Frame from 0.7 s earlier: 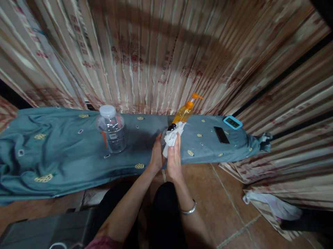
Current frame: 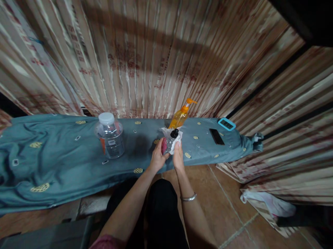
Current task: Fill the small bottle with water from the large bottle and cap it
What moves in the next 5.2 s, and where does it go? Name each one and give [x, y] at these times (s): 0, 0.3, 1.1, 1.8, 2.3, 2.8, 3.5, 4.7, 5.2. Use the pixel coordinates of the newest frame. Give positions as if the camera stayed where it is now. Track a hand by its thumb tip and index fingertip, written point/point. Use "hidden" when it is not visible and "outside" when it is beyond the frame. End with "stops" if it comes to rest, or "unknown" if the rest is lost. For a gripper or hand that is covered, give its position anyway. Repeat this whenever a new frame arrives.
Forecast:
small clear bottle with black cap and pink label: [170, 142] [170, 142] [171, 142] [164, 142] [157, 136] [172, 142] [181, 133] [179, 137] [179, 137]
large clear bottle with white cap: [111, 138] [111, 138] [111, 138] [111, 138] [111, 138] [111, 138] [111, 138] [132, 135] [130, 139]
white tissue: [176, 140] [176, 149] [175, 134] [168, 153] [158, 157] [149, 153] [149, 153] [144, 131] [141, 143]
left hand: [169, 154]/[164, 137] [170, 153]/[163, 137] [172, 155]/[167, 137] [169, 149]/[163, 138] [161, 143]/[155, 133] unknown
right hand: [173, 141]/[174, 136] [174, 143]/[173, 139] [177, 136]/[176, 132] [167, 146]/[165, 144] [163, 148]/[163, 144] [170, 148]/[172, 143] [179, 137]/[183, 134] [142, 133]/[141, 128] [136, 140]/[135, 137]

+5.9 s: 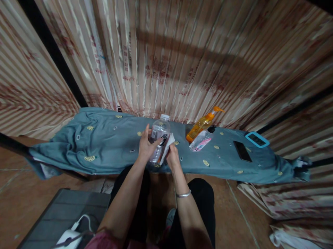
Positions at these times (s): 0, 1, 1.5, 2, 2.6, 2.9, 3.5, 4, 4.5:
large clear bottle with white cap: [159, 140] [168, 142] [166, 141] [158, 138] [137, 130] stops
white tissue: [168, 146] [177, 129] [176, 133] [168, 155] [169, 140] [156, 147] [157, 147] [158, 145] [157, 137]
left hand: [161, 139]/[151, 125] [170, 145]/[161, 130] [170, 142]/[160, 131] [163, 135]/[153, 126] [147, 130]/[128, 121] [145, 130]/[128, 119] [145, 132]/[127, 122] [146, 132]/[131, 123] [146, 132]/[130, 123]
right hand: [164, 141]/[164, 137] [175, 125]/[173, 124] [170, 131]/[169, 129] [162, 145]/[159, 143] [165, 150]/[168, 142] [157, 158]/[159, 149] [159, 159]/[159, 151] [151, 154]/[151, 147] [157, 142]/[157, 137]

